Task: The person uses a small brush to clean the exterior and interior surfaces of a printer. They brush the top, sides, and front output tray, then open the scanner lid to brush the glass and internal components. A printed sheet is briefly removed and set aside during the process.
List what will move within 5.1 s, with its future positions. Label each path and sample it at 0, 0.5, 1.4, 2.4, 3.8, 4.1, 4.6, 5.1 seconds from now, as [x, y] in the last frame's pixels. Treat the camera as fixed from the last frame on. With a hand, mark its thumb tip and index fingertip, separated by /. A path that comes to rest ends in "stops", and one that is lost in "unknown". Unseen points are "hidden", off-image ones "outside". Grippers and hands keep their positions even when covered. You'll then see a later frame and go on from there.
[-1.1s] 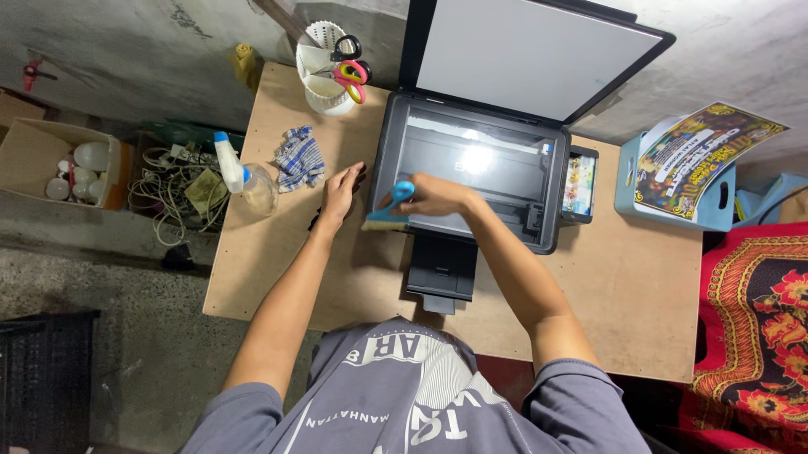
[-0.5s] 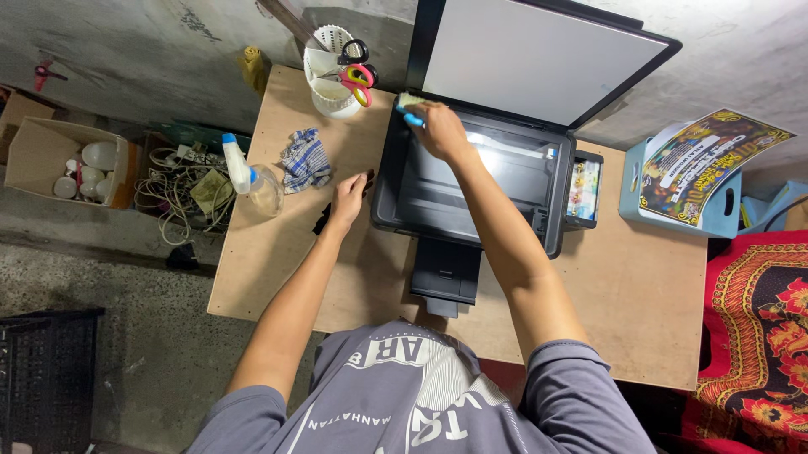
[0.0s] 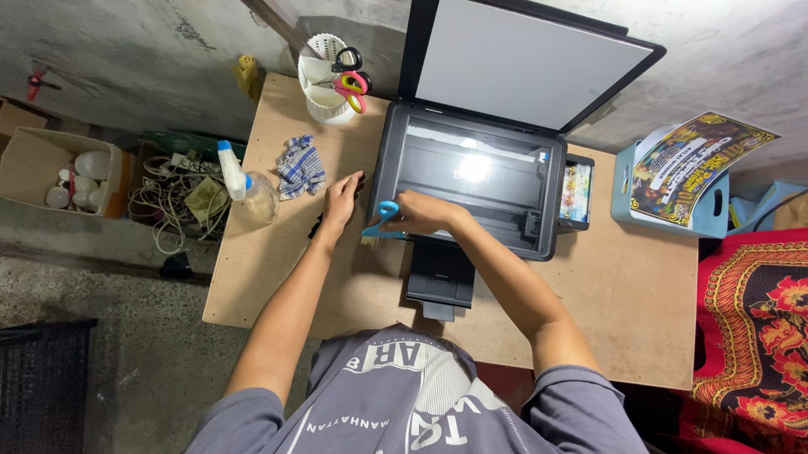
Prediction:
small blue-handled brush: [383, 224] [426, 106] [435, 166] [429, 221] [467, 183] [488, 123] [461, 198] [480, 189]
left hand: [355, 177]/[362, 171] [364, 177]/[368, 172] [374, 161]/[372, 149] stops
right hand: [385, 229]/[378, 222] [422, 114]/[420, 99] [435, 173]/[423, 157] [435, 220]/[420, 212] [480, 185]/[461, 174] [486, 133]/[482, 116] [470, 207]/[456, 195] [492, 189]/[476, 181]

